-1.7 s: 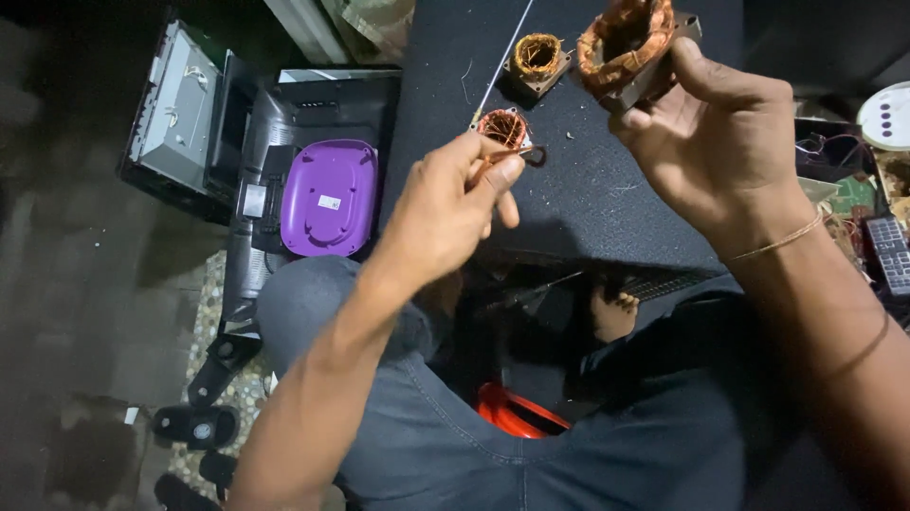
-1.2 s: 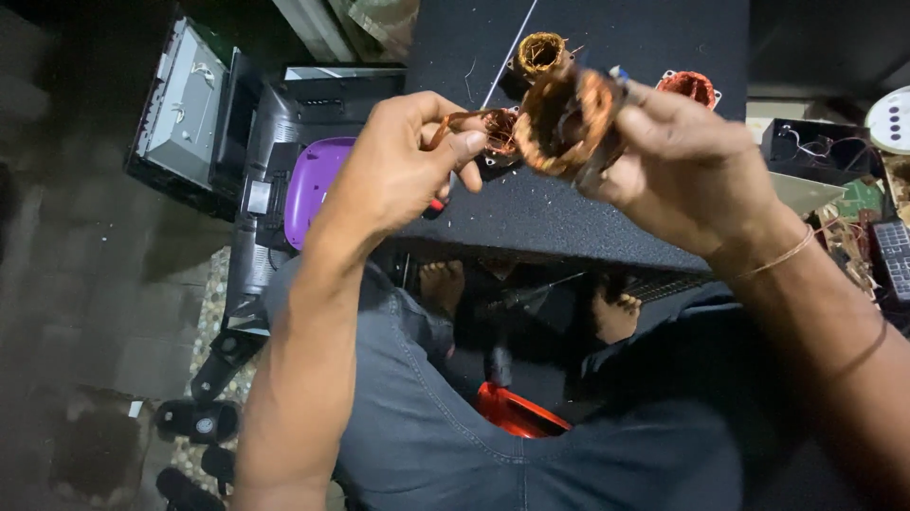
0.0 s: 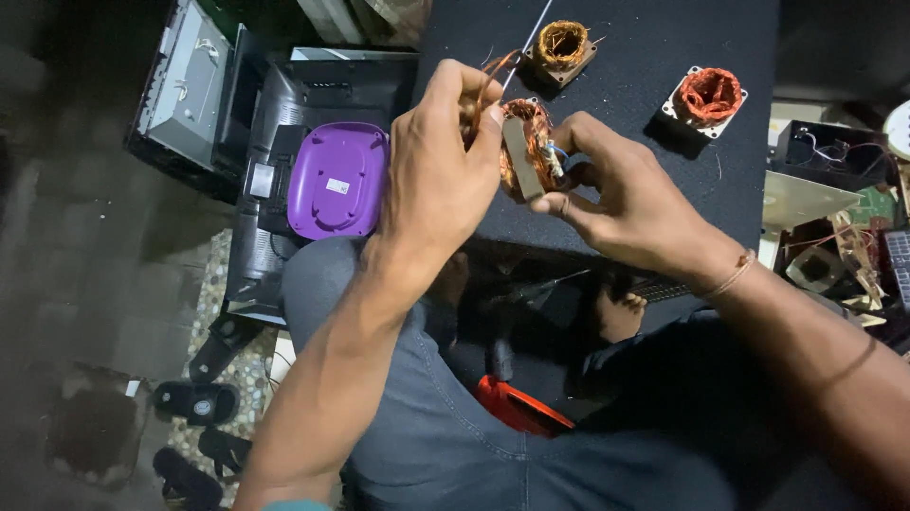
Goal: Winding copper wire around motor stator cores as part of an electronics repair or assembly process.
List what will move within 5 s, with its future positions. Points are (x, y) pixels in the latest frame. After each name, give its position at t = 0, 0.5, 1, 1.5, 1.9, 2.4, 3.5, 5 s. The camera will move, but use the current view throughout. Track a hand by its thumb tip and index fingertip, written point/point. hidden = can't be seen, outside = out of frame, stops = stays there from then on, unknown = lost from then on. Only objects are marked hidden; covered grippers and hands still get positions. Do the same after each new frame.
large copper-wound motor stator with blue leads: (529, 152) (550, 120) (634, 42) (695, 25) (686, 31) (684, 38) (633, 83) (590, 165)
loose loop of copper wire: (491, 80) (511, 82) (591, 153) (606, 173) (588, 171) (567, 170) (515, 111) (532, 273)
left hand: (495, 111)/(489, 100) (506, 111)/(513, 104) (583, 193)/(572, 194) (603, 205)/(578, 220) (574, 195)/(558, 215) (590, 207)/(571, 230) (540, 112)/(518, 161) (513, 125)/(528, 121)
right hand: (528, 204)/(546, 174) (541, 158)/(573, 138) (609, 64)/(642, 52) (698, 24)/(705, 18) (695, 33)/(707, 32) (732, 31)/(725, 1) (697, 87)/(652, 98) (620, 194)/(603, 171)

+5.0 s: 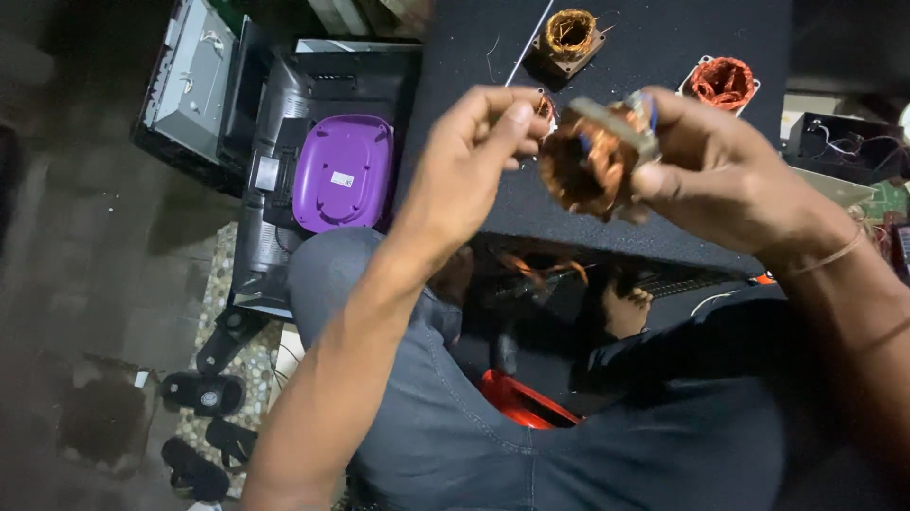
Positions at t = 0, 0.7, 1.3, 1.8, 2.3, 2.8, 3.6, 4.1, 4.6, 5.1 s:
large copper-wound motor stator with blue leads: (601, 156) (683, 53) (714, 34) (738, 34) (710, 41) (728, 40) (713, 33) (734, 35) (758, 35) (772, 28)
loose loop of copper wire: (540, 267) (615, 138) (598, 243) (616, 170) (621, 202) (606, 181) (575, 146) (555, 151) (573, 229) (509, 157)
left hand: (523, 115)/(538, 112) (669, 230)/(617, 179) (606, 220)/(601, 240) (573, 225)/(591, 247) (617, 266)/(598, 281) (601, 237)/(617, 224) (535, 170)/(565, 223) (522, 142)/(541, 174) (568, 211)/(546, 246) (543, 208)/(540, 211)
right hand: (632, 186)/(615, 163) (736, 86)/(728, 106) (755, 41)/(724, 25) (774, 21)/(789, 49) (717, 54)/(737, 35) (765, 54)/(795, 48) (749, 48)/(766, 22) (745, 41)/(774, 37) (777, 34)/(821, 20) (809, 14)/outside

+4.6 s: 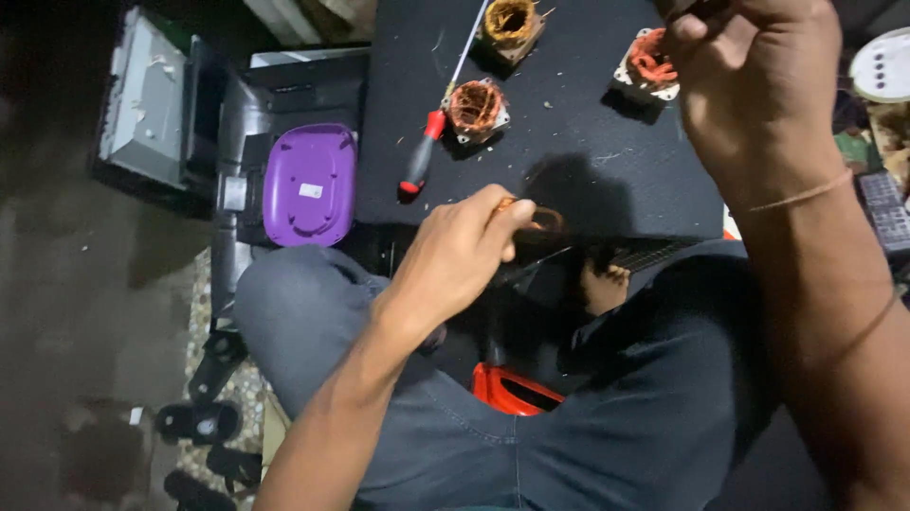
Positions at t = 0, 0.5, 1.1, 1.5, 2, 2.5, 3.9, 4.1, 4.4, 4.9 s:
large copper-wound motor stator with blue leads: (682, 7) outside outside outside outside outside (595, 83) (589, 84) (548, 148) (554, 115)
loose loop of copper wire: (529, 217) (452, 153) (402, 163) (506, 203) (451, 216) hidden (419, 67) (418, 67) hidden hidden
left hand: (521, 200)/(506, 237) (492, 200)/(490, 203) (450, 185)/(435, 201) (497, 209)/(473, 252) (401, 183)/(436, 231) (420, 175)/(398, 214) outside outside outside unknown
right hand: (701, 4)/outside outside outside outside outside outside (647, 71)/(631, 73) (640, 69)/(625, 85) (563, 144)/(558, 138) (549, 134)/(551, 118)

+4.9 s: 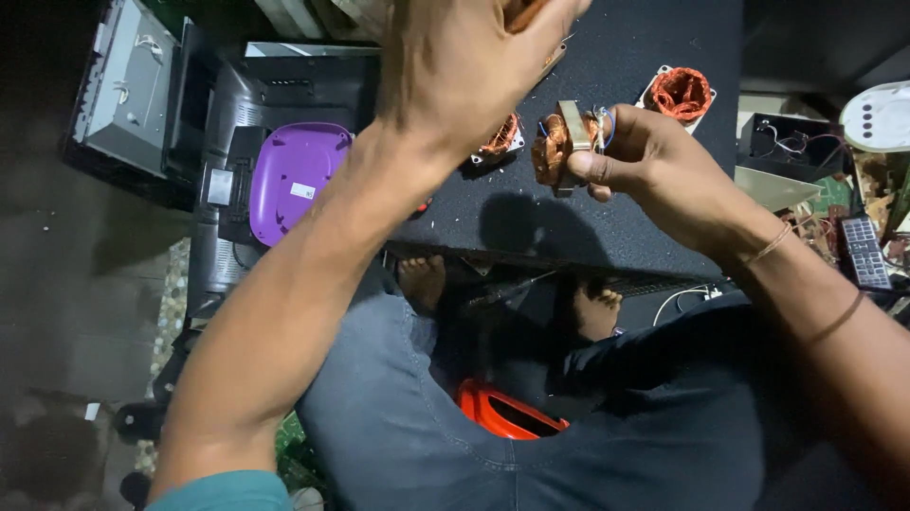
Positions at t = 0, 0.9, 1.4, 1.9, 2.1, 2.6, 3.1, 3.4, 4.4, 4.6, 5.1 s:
large copper-wound motor stator with blue leads: (572, 146) (623, 75) (633, 66) (635, 57) (658, 42) (632, 47) (608, 80) (595, 106) (582, 150) (582, 149) (576, 144)
loose loop of copper wire: hidden (524, 146) (526, 133) (528, 121) (553, 114) (543, 154) (522, 208) (497, 211) (500, 233) (494, 232) (513, 224)
right hand: (566, 165)/(567, 148) (615, 84)/(627, 79) (609, 82)/(624, 70) (609, 78)/(626, 47) (634, 60)/(646, 34) (618, 84)/(637, 57) (617, 88)/(611, 97) (606, 99)/(599, 133) (580, 173)/(593, 126) (586, 173)/(597, 127) (552, 208)/(540, 196)

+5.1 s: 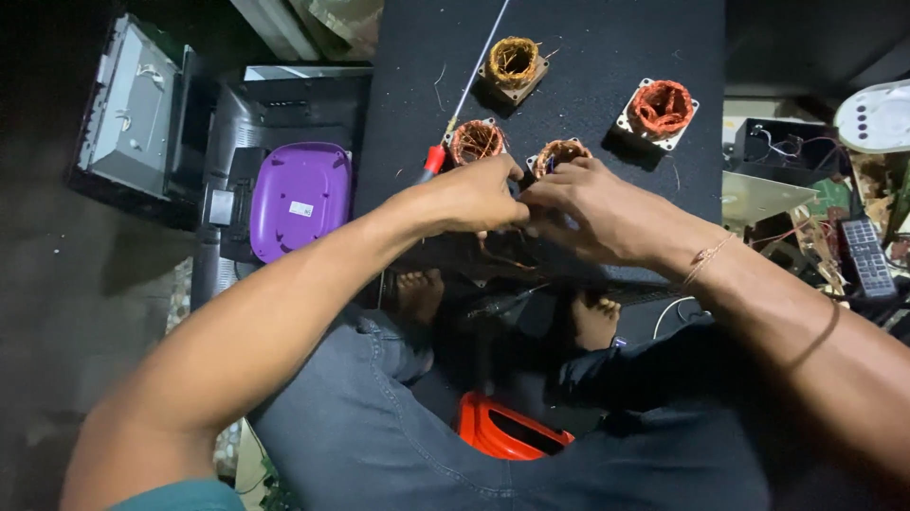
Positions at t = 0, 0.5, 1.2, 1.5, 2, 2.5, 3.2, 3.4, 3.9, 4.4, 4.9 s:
loose loop of copper wire: (503, 241) (467, 244) (469, 239) (476, 235) (483, 227) (502, 213) (509, 190) (514, 192) (507, 209) (510, 201) (519, 182)
left hand: (529, 223)/(515, 185) (495, 212)/(491, 230) (478, 192)/(487, 215) (489, 186)/(492, 211) (493, 188)/(502, 203) (508, 164)/(513, 185) (498, 143)/(509, 166) (501, 148)/(508, 171) (521, 157)/(531, 177) (541, 156)/(551, 168) (529, 129)/(535, 156)
right hand: (541, 225)/(528, 214) (537, 213)/(529, 218) (515, 239)/(516, 222) (498, 235)/(490, 248) (498, 237)/(504, 242) (506, 237)/(519, 214) (520, 199)/(529, 188) (532, 194)/(531, 187) (548, 178)/(530, 187) (550, 167)/(530, 188) (563, 166)/(548, 180)

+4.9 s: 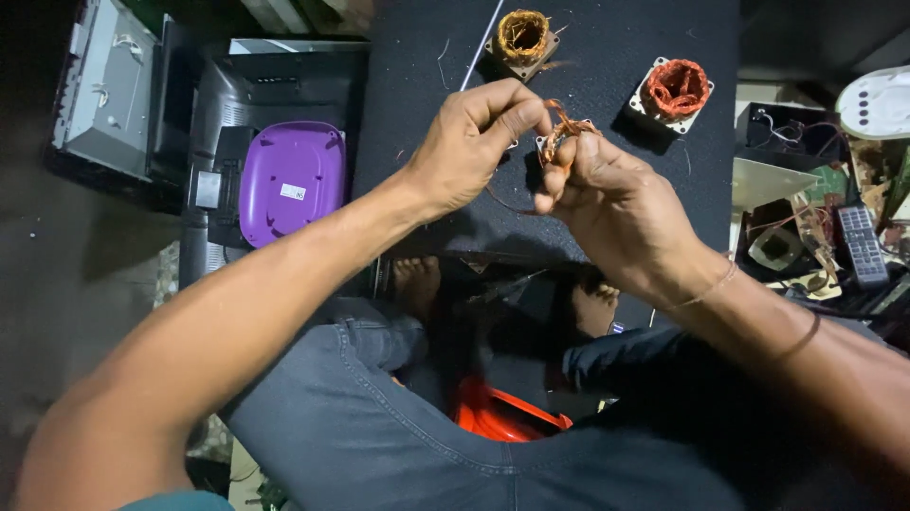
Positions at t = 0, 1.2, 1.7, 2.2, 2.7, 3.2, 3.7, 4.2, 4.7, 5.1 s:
loose loop of copper wire: (529, 163) (529, 151) (525, 166) (525, 154) (521, 161) (516, 177) (513, 170) (514, 180) (522, 178) (519, 167)
left hand: (543, 107)/(547, 136) (523, 109)/(545, 130) (534, 131)/(543, 161) (532, 118)/(537, 145) (518, 122)/(522, 154) (524, 132)/(524, 166) (520, 127)/(508, 151) (530, 143)/(505, 144) (531, 156)/(517, 144) (522, 136)/(506, 141)
right hand: (576, 147)/(561, 161) (552, 136)/(567, 141) (561, 151)/(555, 138) (579, 162)/(547, 141) (549, 153)/(544, 153) (544, 160)/(540, 168) (537, 156)/(524, 165) (531, 167)/(534, 182) (536, 180)/(536, 171) (541, 154)/(538, 161)

